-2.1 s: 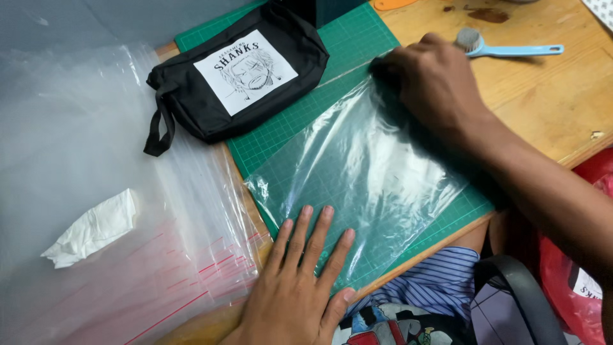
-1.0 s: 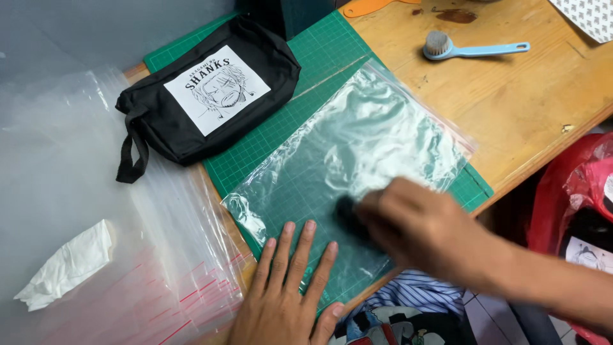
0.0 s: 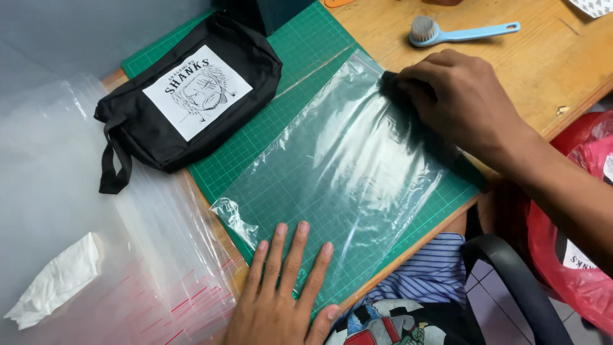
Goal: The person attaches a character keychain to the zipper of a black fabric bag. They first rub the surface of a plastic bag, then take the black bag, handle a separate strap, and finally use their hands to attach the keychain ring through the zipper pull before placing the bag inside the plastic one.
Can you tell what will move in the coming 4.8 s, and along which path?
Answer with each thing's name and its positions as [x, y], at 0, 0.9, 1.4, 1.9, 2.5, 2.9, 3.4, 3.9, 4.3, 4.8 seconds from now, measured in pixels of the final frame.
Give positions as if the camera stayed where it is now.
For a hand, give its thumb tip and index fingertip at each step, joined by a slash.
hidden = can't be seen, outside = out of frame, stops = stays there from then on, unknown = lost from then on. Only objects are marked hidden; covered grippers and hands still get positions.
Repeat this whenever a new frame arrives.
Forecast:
black cloth: [395, 86] [326, 105] [305, 100] [349, 181] [464, 76] [487, 84] stops
black zip pouch with Shanks print: [192, 92] [192, 92] [192, 92] [192, 92] [192, 92] [197, 90] [222, 63] [340, 170] [327, 167] [324, 173]
clear plastic zip bag: [335, 172] [335, 172] [335, 172] [335, 172] [335, 172] [339, 183] [330, 162] [309, 95] stops
left hand: [339, 306]/[331, 244] [335, 306]/[328, 243] [336, 310]/[329, 246] [335, 306]/[327, 245] [332, 319]/[314, 251] [206, 165]/[169, 151] [205, 131]/[201, 121] [360, 260]/[325, 232] [350, 237]/[333, 171] [265, 197]/[234, 190]
right hand: [406, 85]/[400, 80] [346, 99]/[325, 98] [317, 102]/[294, 93] [384, 189]/[352, 173] [495, 62]/[464, 52] [355, 213]/[343, 167] [322, 189]/[315, 150] [387, 283]/[429, 270] [378, 200]/[350, 155] [331, 163]/[312, 121]

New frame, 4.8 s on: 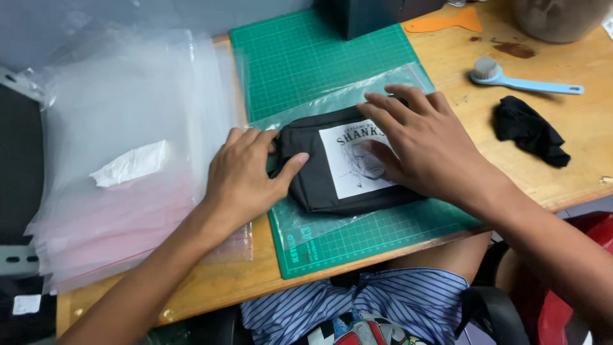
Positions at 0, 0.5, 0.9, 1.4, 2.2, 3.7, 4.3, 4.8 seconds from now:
black zip pouch with Shanks print: [356, 159] [342, 141] [332, 115] [365, 100] [380, 103] [364, 109] [358, 115] [363, 135]
left hand: [303, 156]/[280, 146] [293, 169]/[250, 148] [274, 143]/[264, 126] [300, 160]/[286, 164] [314, 185]/[283, 161] [296, 168]/[305, 152] [318, 171]/[315, 150] [299, 153]/[305, 149]
right hand: [366, 146]/[362, 108] [360, 88]/[329, 89] [341, 85]/[319, 100] [283, 163]/[282, 135] [339, 172]/[322, 169] [348, 161]/[363, 161] [452, 115]/[455, 127] [360, 196]/[368, 189]

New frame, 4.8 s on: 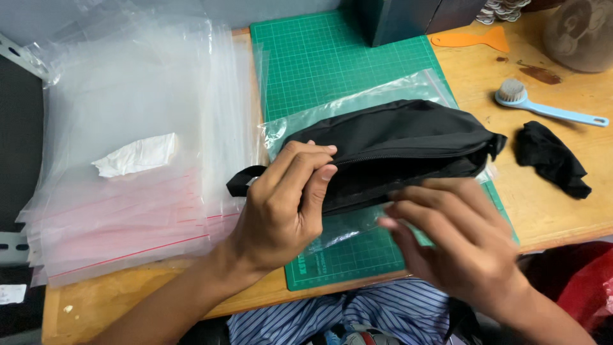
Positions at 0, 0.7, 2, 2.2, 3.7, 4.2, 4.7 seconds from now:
black zip pouch with Shanks print: [391, 153] [362, 155] [366, 168] stops
black shoulder strap: hidden hidden [356, 159] [346, 128] [470, 56] [509, 64] [515, 72]
left hand: [327, 169]/[332, 164] [302, 166]/[313, 166] [164, 172]/[170, 183] unknown
right hand: [386, 219]/[394, 211] [321, 211]/[325, 163] [604, 101]/[609, 110] outside [516, 154]/[477, 127] outside outside

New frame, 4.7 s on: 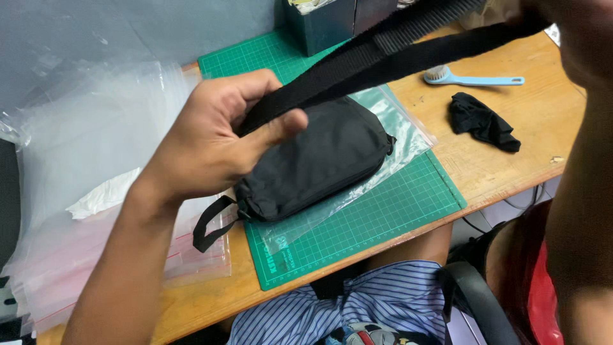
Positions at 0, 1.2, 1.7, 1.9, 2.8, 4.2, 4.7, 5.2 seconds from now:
black zip pouch with Shanks print: [316, 158] [316, 158] [305, 149] [307, 140] [320, 161] stops
black shoulder strap: [383, 56] [406, 19] [385, 55] [385, 57] [390, 54] [410, 70] stops
left hand: [305, 117]/[275, 132] [379, 60]/[343, 10] [283, 206]/[286, 181] [284, 189]/[287, 180] [321, 155]/[297, 112] outside outside outside
right hand: [486, 18]/outside [398, 40]/[416, 30] [382, 63]/[410, 67] [380, 72]/[409, 43] [392, 39]/[401, 20] outside outside outside

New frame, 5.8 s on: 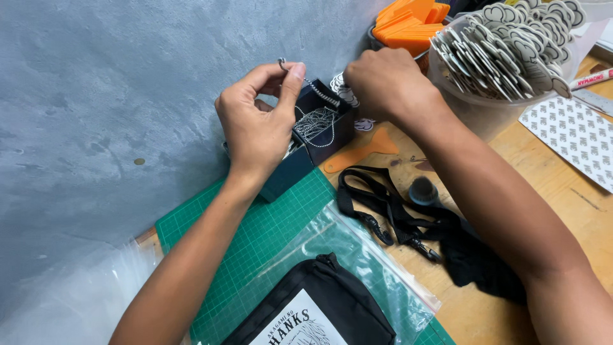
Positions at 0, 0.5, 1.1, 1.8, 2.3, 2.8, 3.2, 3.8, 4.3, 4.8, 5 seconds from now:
silver ball chain: [306, 84] [322, 120] [253, 207] outside outside outside outside outside outside outside outside
white skull-and-crossbones tag: hidden hidden [319, 115] outside outside outside outside outside stops
left hand: [300, 68]/[302, 70] [326, 120]/[326, 128] [266, 209]/[284, 197] outside outside outside outside outside outside outside outside
right hand: [360, 102]/[365, 94] [362, 113]/[352, 88] [332, 98]/[317, 79] outside outside outside outside outside outside outside outside

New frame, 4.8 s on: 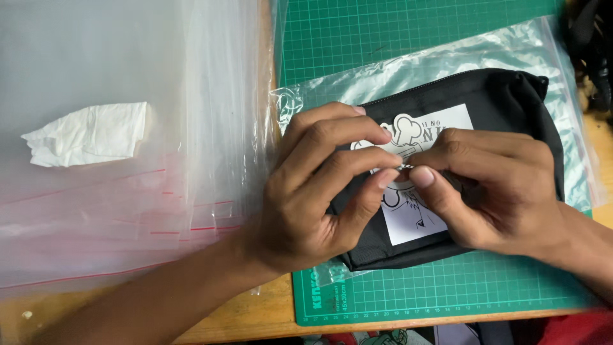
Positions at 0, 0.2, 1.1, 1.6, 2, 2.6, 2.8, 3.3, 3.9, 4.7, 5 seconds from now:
silver ball chain: [404, 168] [403, 175] [403, 174] [402, 174] [402, 172] [413, 183] [417, 182] [404, 168] [404, 178] [416, 131] [401, 164]
white skull-and-crossbones tag: [393, 153] [393, 153] [393, 153] [393, 153] [393, 153] [393, 153] [393, 153] [393, 153] [393, 153] [400, 170] [398, 155]
left hand: [383, 172]/[393, 159] [398, 182]/[407, 151] [385, 167]/[392, 164] [385, 166]/[389, 166] [385, 167]/[393, 162] [402, 184]/[416, 174] [401, 184]/[414, 178] [397, 192]/[390, 132] [394, 183]/[403, 173] [409, 198]/[374, 144] [397, 173]/[376, 155]
right hand: [417, 171]/[409, 174] [419, 179]/[410, 176] [408, 168]/[414, 169] [407, 167]/[416, 170] [412, 168]/[418, 166] [417, 175]/[415, 170] [414, 174]/[417, 171] [411, 175]/[414, 175] [402, 178]/[407, 172] [432, 139]/[435, 140] [411, 175]/[413, 164]

